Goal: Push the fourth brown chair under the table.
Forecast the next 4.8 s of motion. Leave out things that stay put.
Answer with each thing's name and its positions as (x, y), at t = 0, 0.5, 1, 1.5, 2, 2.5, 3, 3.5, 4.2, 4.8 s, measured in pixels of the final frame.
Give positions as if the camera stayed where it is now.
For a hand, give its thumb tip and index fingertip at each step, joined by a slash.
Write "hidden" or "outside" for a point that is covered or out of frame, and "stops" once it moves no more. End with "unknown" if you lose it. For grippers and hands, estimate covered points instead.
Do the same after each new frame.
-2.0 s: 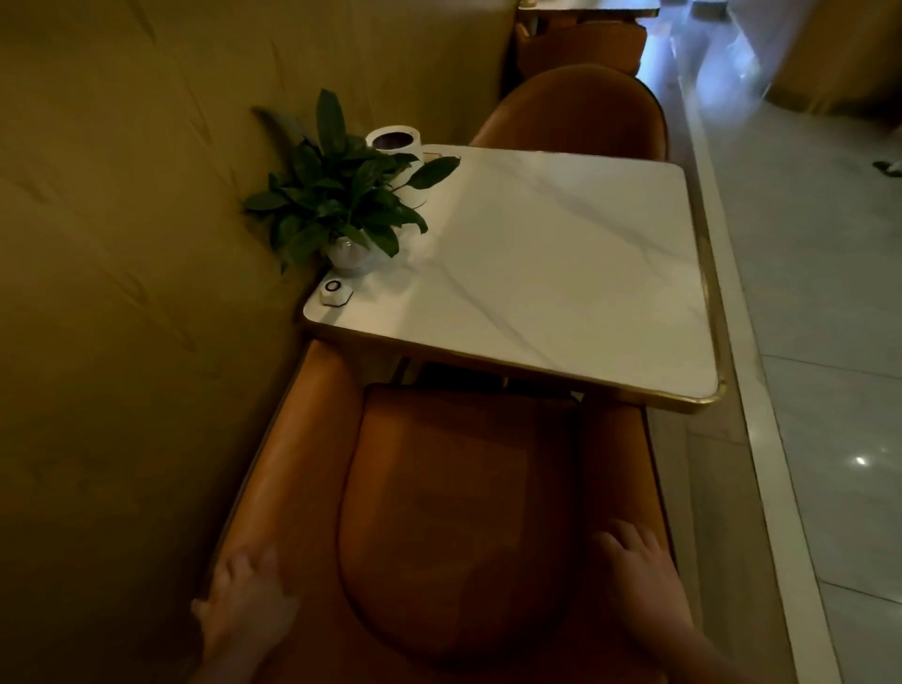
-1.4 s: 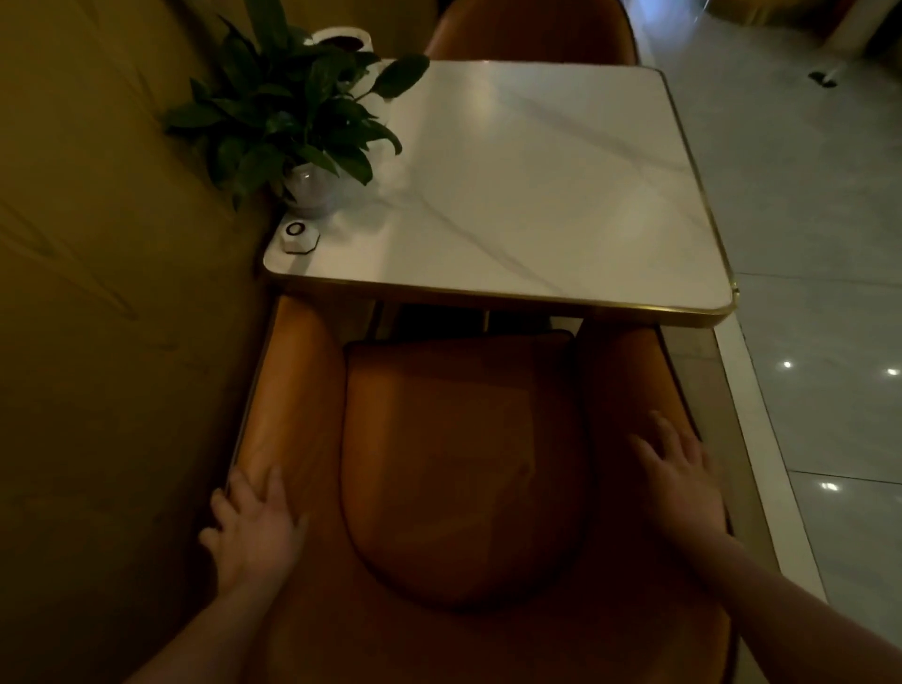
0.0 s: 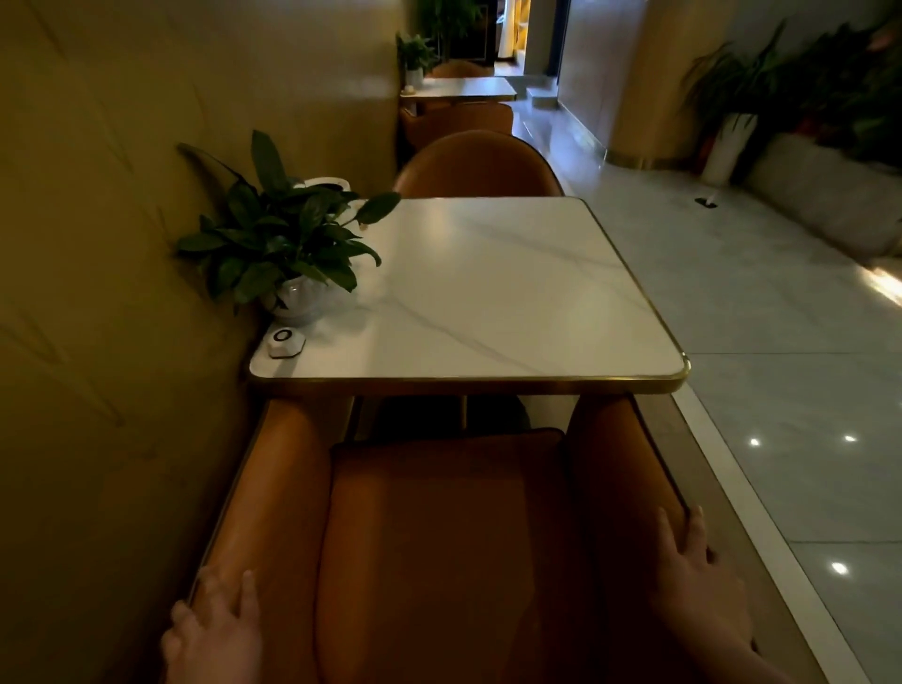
brown leather armchair: (451, 571) (447, 573) (446, 579) (447, 591) (443, 602) (447, 615) (450, 635) (447, 661) (449, 655) (459, 606)
left hand: (229, 611)/(259, 574) (212, 639)/(236, 622) (220, 650)/(241, 635) outside/(229, 632) (236, 620)/(239, 555) outside/(216, 662) outside/(216, 632) (238, 665)/(230, 593) (253, 675)/(225, 598) outside/(312, 597)
right hand: (647, 580)/(659, 499) (625, 601)/(663, 515) (618, 593)/(662, 514) (641, 604)/(661, 520) (647, 606)/(663, 520) (652, 625)/(665, 536) (656, 643)/(668, 548) (656, 651)/(671, 552) (651, 641)/(679, 558) (634, 682)/(642, 584)

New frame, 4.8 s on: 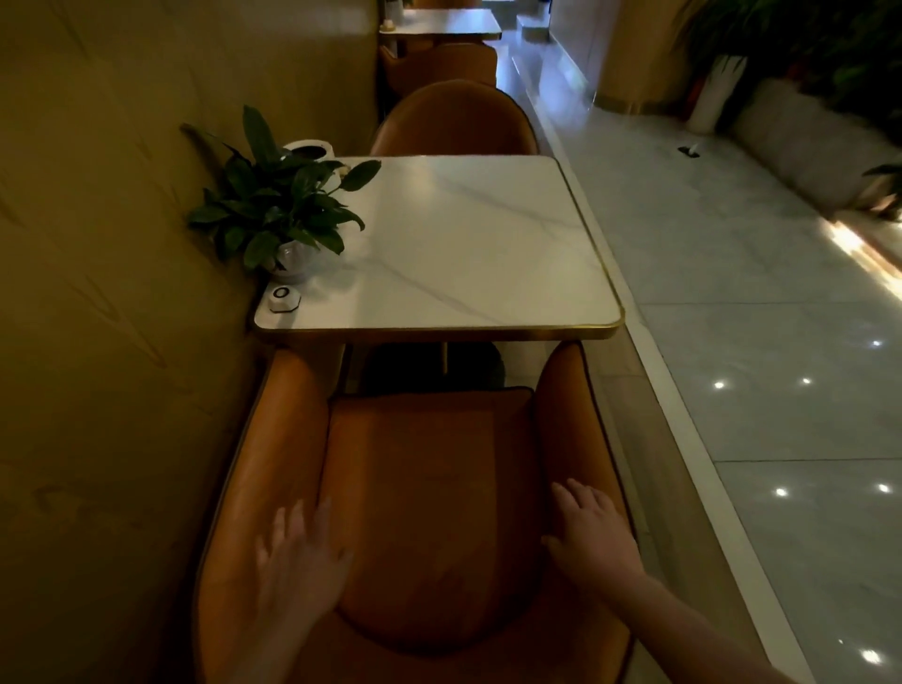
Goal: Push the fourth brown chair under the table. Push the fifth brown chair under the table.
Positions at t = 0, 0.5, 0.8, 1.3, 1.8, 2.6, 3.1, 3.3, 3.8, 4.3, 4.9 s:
left hand: (353, 538)/(322, 485) (393, 478)/(361, 424) (471, 436)/(434, 390) (611, 345)/(569, 314) (616, 230)/(582, 210) (583, 133)/(558, 123) (544, 104)/(522, 98) (529, 95)/(507, 90) (503, 97)/(484, 97) (493, 102)/(481, 109) (488, 115)/(486, 124)
right hand: (542, 529)/(555, 472) (560, 457)/(570, 407) (609, 412)/(607, 371) (728, 318)/(709, 293) (698, 195)/(686, 184) (625, 101)/(615, 101) (570, 74)/(562, 76) (547, 64)/(538, 64) (501, 66)/(490, 69) (472, 70)/(460, 74) (432, 96)/(426, 103)

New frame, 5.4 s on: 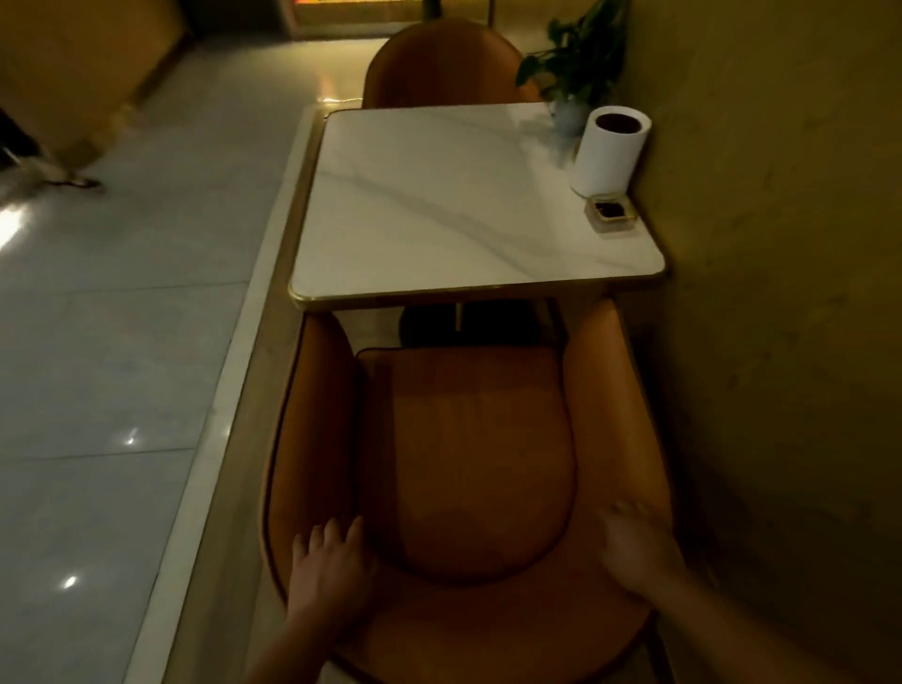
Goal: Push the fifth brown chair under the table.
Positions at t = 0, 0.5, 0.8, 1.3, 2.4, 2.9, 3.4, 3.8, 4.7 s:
brown leather armchair: (468, 487) (467, 494) (473, 492) (476, 498) (511, 501) (512, 506) (513, 498) stops
left hand: (375, 544)/(357, 505) (368, 546)/(355, 518) (366, 557)/(362, 535) (359, 563)/(359, 554) (410, 568)/(414, 559) (410, 571)/(411, 569) (407, 561)/(412, 551) (409, 554)/(414, 551) (417, 550)/(414, 547)
right hand: (597, 535)/(589, 524) (619, 517)/(628, 475) (608, 515)/(636, 467) (617, 509)/(625, 482) (658, 510)/(657, 492) (659, 513)/(670, 477) (668, 513)/(663, 474) (673, 502)/(667, 472) (670, 510)/(675, 497)

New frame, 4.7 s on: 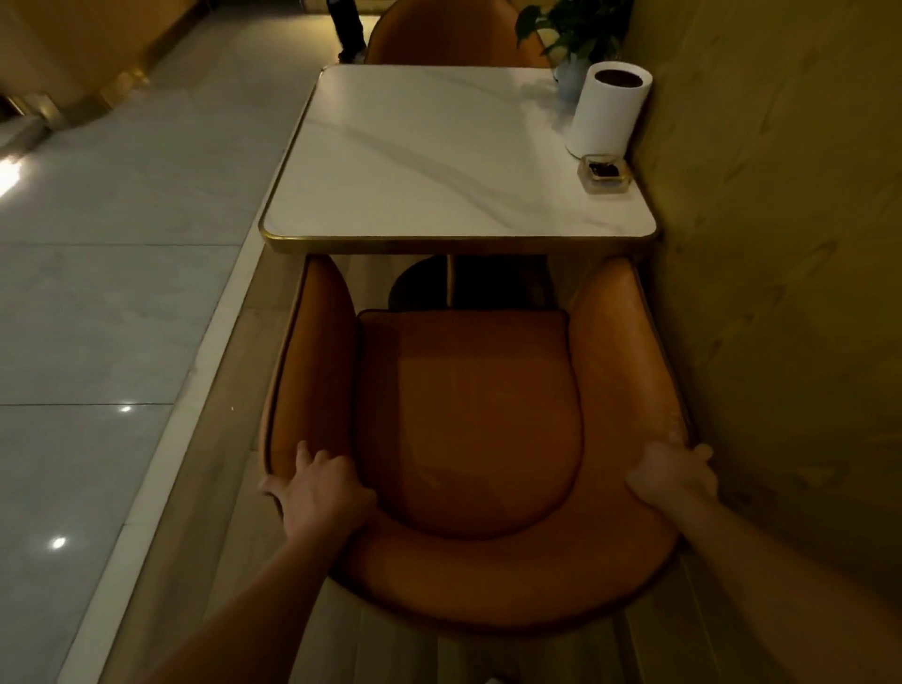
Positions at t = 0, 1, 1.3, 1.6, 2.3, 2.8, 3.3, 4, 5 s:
brown leather armchair: (472, 444) (473, 439) (472, 436) (473, 432) (477, 429) (479, 428) (481, 427) (480, 435) (484, 439)
left hand: (359, 490)/(358, 488) (351, 472)/(325, 446) (350, 471)/(333, 461) (346, 476)/(340, 477) (346, 461)/(344, 461) (342, 462)/(344, 465) (350, 459)/(352, 463) (358, 456)/(351, 456) (346, 454)/(297, 391)
right hand: (635, 470)/(643, 459) (639, 458)/(642, 443) (635, 456)/(642, 437) (637, 456)/(642, 437) (643, 462)/(644, 447) (642, 457)/(645, 444) (646, 450)/(648, 443) (648, 451)/(650, 442) (541, 430)/(569, 372)

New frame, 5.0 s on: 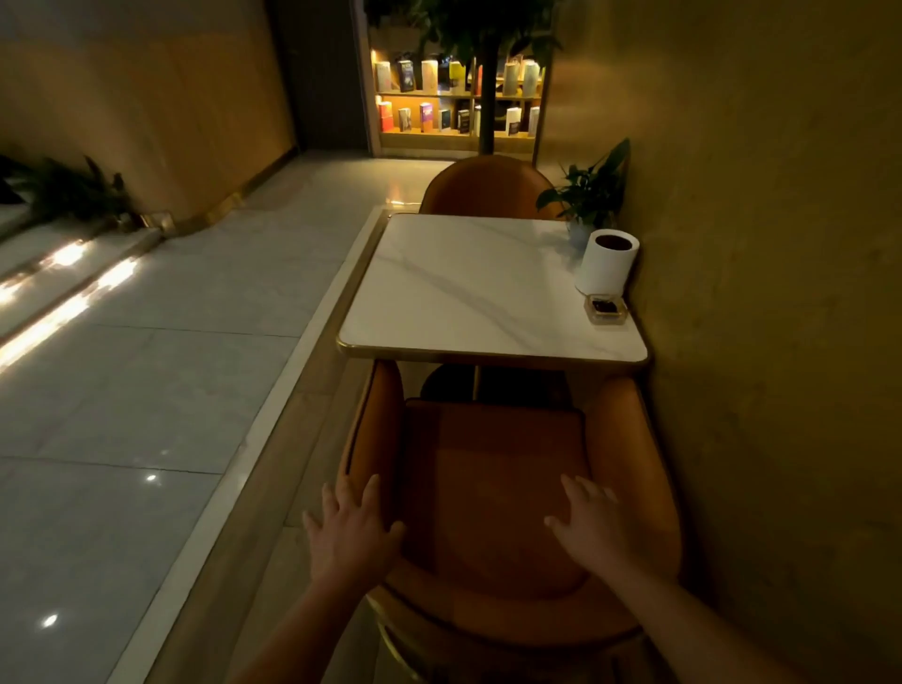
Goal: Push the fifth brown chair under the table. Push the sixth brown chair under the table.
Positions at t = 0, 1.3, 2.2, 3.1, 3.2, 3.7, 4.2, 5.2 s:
left hand: (403, 513)/(372, 464) outside unknown
right hand: (543, 510)/(566, 468) outside outside unknown

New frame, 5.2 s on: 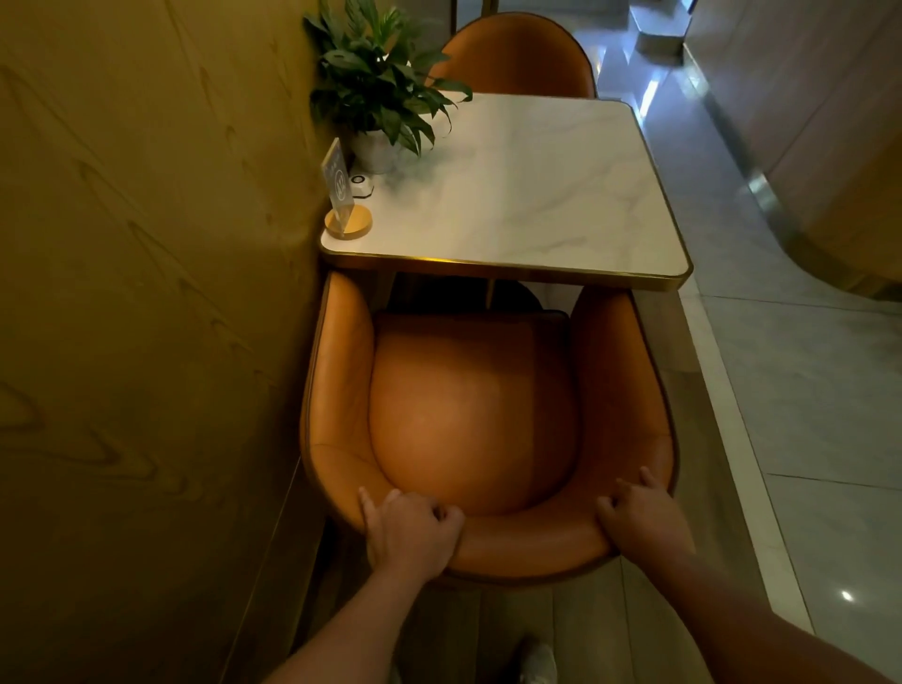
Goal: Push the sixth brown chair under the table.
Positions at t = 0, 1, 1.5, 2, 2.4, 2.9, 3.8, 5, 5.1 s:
brown leather armchair: (479, 427) (466, 422) (471, 415) (475, 410) (476, 407) (478, 410) (477, 406) (471, 401) (472, 398)
left hand: (451, 494)/(439, 525) (400, 475)/(386, 495) (403, 461)/(386, 485) (418, 453)/(401, 474) (426, 456)/(409, 481) (425, 463)/(408, 491) (428, 469)/(415, 477) (462, 475)/(435, 421) (469, 476)/(441, 424)
right hand: (604, 497)/(611, 520) (563, 507)/(564, 533) (558, 495)/(556, 516) (568, 472)/(567, 492) (578, 465)/(577, 478) (581, 467)/(580, 473) (573, 469)/(572, 480) (620, 464)/(625, 465) (633, 466)/(636, 460)

